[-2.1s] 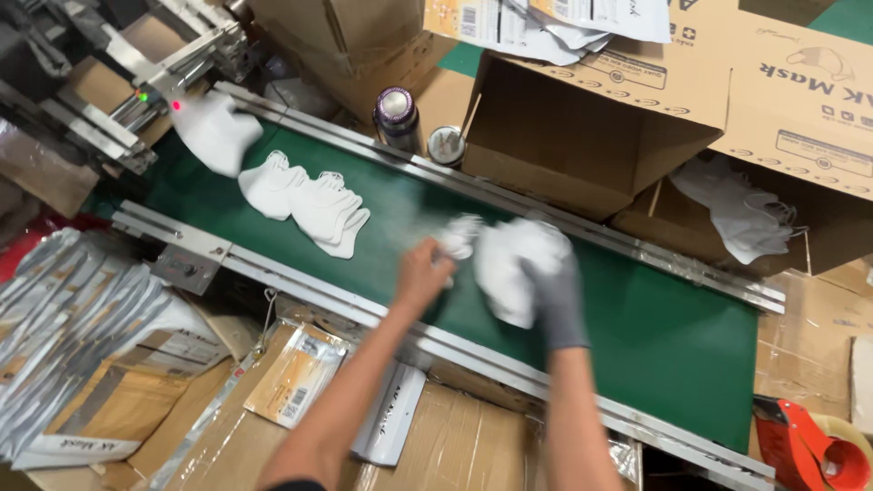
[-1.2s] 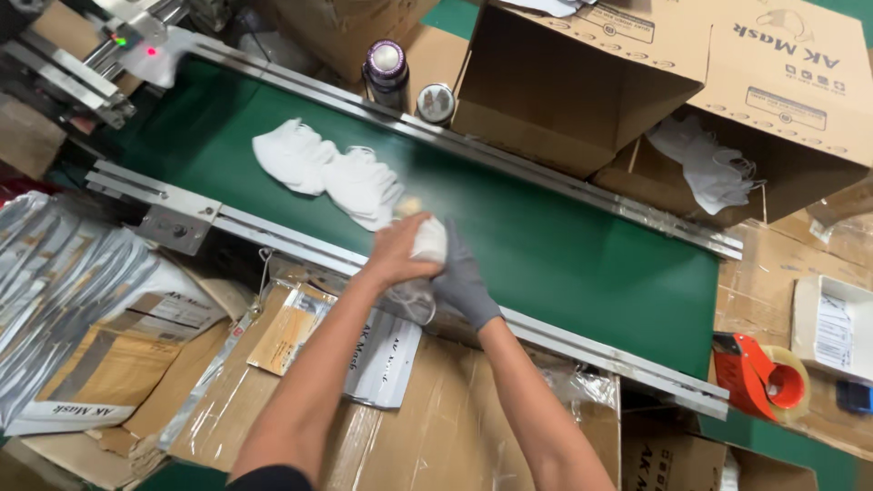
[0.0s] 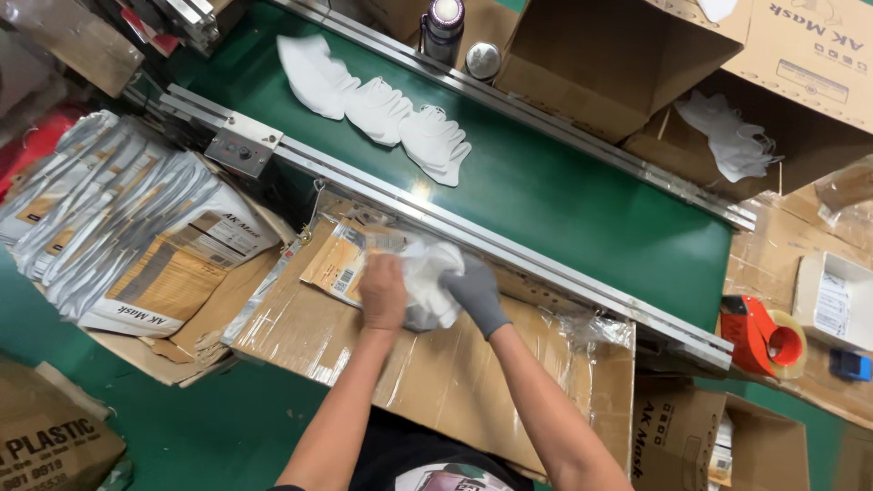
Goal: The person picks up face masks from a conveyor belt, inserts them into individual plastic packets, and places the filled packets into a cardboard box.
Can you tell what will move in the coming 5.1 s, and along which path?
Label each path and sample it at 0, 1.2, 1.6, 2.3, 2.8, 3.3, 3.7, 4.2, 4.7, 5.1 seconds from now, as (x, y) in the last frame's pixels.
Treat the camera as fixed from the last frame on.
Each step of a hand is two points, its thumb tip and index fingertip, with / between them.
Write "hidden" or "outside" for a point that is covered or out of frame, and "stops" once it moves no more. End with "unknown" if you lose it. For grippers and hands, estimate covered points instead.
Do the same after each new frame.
AK Mask plastic packet: (368, 273) (452, 297) (468, 301) (504, 312) stops
single white mask: (716, 7) (716, 7) (716, 7) outside (677, 149) (611, 234) (617, 227) (617, 245) hidden hidden
bunch of white masks: (727, 136) (727, 136) (727, 136) (727, 136) (727, 136) (750, 123) (694, 259) (704, 308) (586, 263) (605, 274)
few loose white masks: hidden hidden hidden hidden hidden hidden hidden (655, 218) (655, 218) (625, 206)
left hand: (397, 269)/(398, 266) (453, 245)/(448, 242) (496, 258)/(482, 259) (466, 265)/(462, 254) (645, 181)/(651, 152) (594, 229)/(590, 228) (596, 216)/(595, 218) (598, 225)/(595, 228) (585, 251)/(584, 243) (605, 260)/(596, 243)
right hand: (441, 270)/(444, 258) (507, 276)/(518, 270) (489, 275)/(490, 273) (701, 58)/outside (673, 175)/(676, 155) (759, 181)/(766, 150) (730, 282)/(731, 272) (733, 336)/(727, 311) (670, 258)/(684, 272) (615, 235)/(638, 219)

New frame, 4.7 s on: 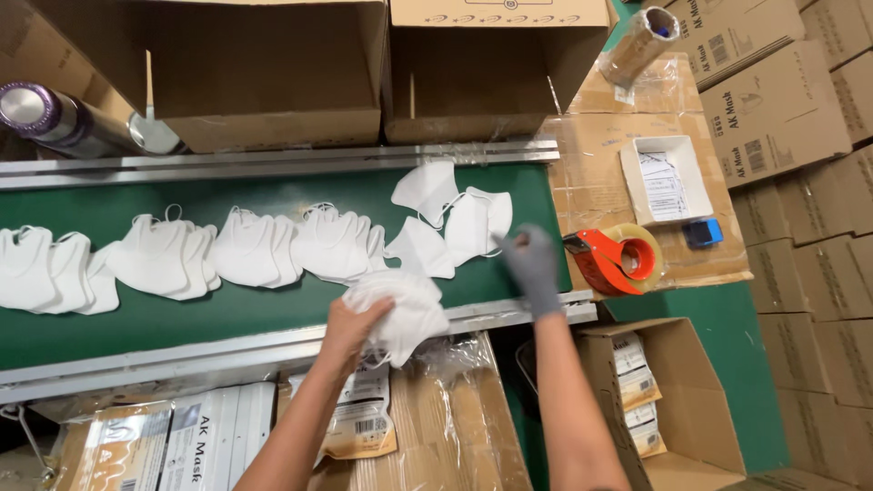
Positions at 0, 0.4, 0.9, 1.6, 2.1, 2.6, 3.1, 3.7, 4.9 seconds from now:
bunch of white masks: (402, 311) (433, 301) (434, 321) (336, 346) outside (332, 445) (382, 307) (418, 300) (471, 236)
few loose white masks: (450, 218) (416, 220) (473, 124) (447, 109) stops
left hand: (393, 301)/(392, 288) (424, 289)/(412, 270) (416, 313)/(418, 304) (331, 355)/(337, 330) (252, 481)/(302, 440) (291, 427)/(332, 391) (357, 299)/(367, 289) (394, 284)/(405, 278) (394, 244)/(376, 243)
right hand: (485, 244)/(508, 244) (422, 256)/(438, 222) (481, 93)/(486, 90) (451, 323)/(446, 280) (410, 432)/(411, 395) (352, 454)/(354, 430) (461, 224)/(461, 219) (464, 296)/(462, 254) (481, 237)/(483, 225)

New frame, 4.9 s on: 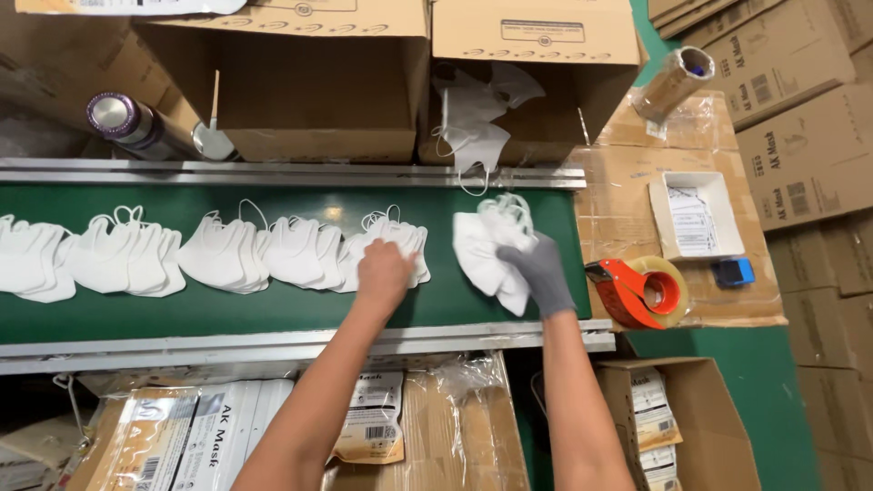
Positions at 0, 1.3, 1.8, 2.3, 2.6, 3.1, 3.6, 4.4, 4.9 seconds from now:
bunch of white masks: (491, 252) (449, 295) (437, 341) outside (428, 325) (328, 360) (310, 339) (290, 427) hidden
AK Mask plastic packet: (188, 436) (188, 436) (188, 436) (188, 436) (188, 436) (188, 436) (209, 414) (285, 354) (300, 441)
left hand: (416, 256)/(398, 254) (449, 322)/(435, 263) (406, 336)/(404, 322) (339, 462)/(340, 439) (272, 408)/(273, 404) (255, 417)/(259, 414) (249, 400)/(250, 397) (261, 460)/(251, 449) (253, 485)/(246, 468)
right hand: (501, 254)/(504, 243) (462, 309)/(468, 262) (495, 321)/(494, 308) (366, 468)/(358, 435) (389, 406)/(392, 348) (333, 367)/(336, 336) (319, 356)/(318, 340) (310, 422)/(310, 409) (302, 465)/(293, 439)

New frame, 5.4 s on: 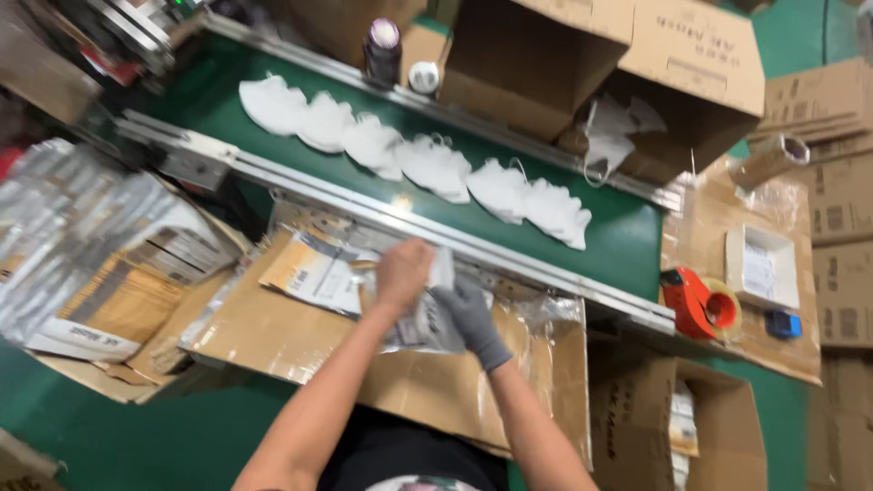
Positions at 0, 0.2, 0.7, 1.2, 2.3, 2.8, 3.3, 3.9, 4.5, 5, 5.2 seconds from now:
AK Mask plastic packet: (416, 311) (418, 354) (438, 369) stops
stack of white masks: (529, 203) (529, 203) (486, 181) (477, 177) (409, 167) (423, 183) (414, 211) (377, 248) hidden hidden hidden
AK Mask plastic packet: (321, 273) (321, 273) (321, 273) (321, 273) (321, 273) (321, 273) (321, 273) (318, 272) (412, 220) (397, 291) (423, 300)
left hand: (431, 257)/(422, 263) (416, 275)/(404, 281) (474, 206)/(463, 196) (484, 237)/(483, 225) (412, 184)/(398, 160) (420, 207)/(404, 178) (342, 289)/(341, 293) (354, 259)/(356, 260) (401, 249)/(422, 252) (390, 239)/(392, 236) (413, 255)/(407, 257)
right hand: (439, 296)/(435, 292) (474, 328)/(476, 325) (496, 195)/(519, 201) (478, 195)/(507, 189) (441, 190)/(446, 167) (432, 197)/(442, 168) (430, 221)/(431, 211) (393, 255)/(401, 243) (402, 243)/(407, 233) (428, 263)/(436, 262) (420, 277)/(420, 279)

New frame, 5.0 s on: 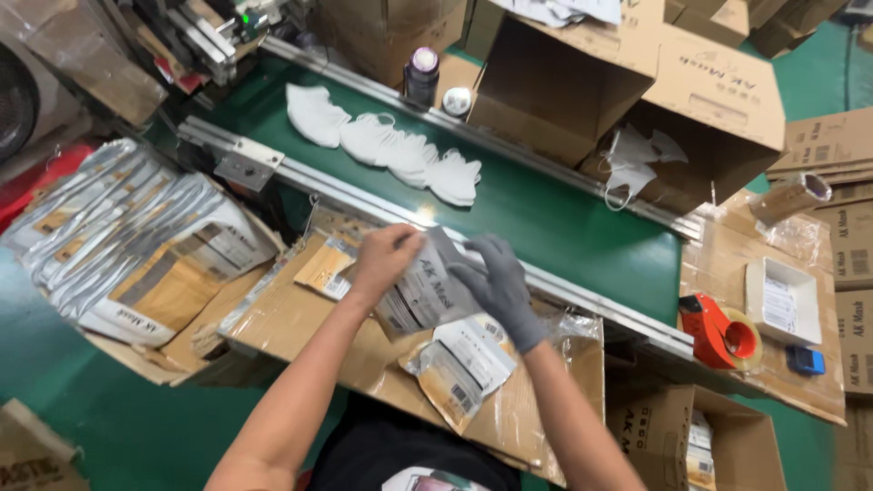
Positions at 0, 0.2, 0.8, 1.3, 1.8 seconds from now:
AK Mask plastic packet: (423, 286) (444, 299) (561, 270) (465, 324) (465, 324)
stack of white masks: (453, 179) (453, 179) (453, 179) (453, 179) (536, 147)
stack of white masks: (411, 158) (411, 158) (411, 158) (411, 158) (478, 53)
left hand: (424, 234)/(426, 232) (442, 253)/(436, 255) (445, 356)/(432, 340) (419, 268)/(413, 262) (475, 171)/(472, 172)
right hand: (456, 261)/(462, 262) (446, 275)/(445, 278) (559, 289)/(562, 277) (523, 213)/(538, 225) (529, 186)/(535, 185)

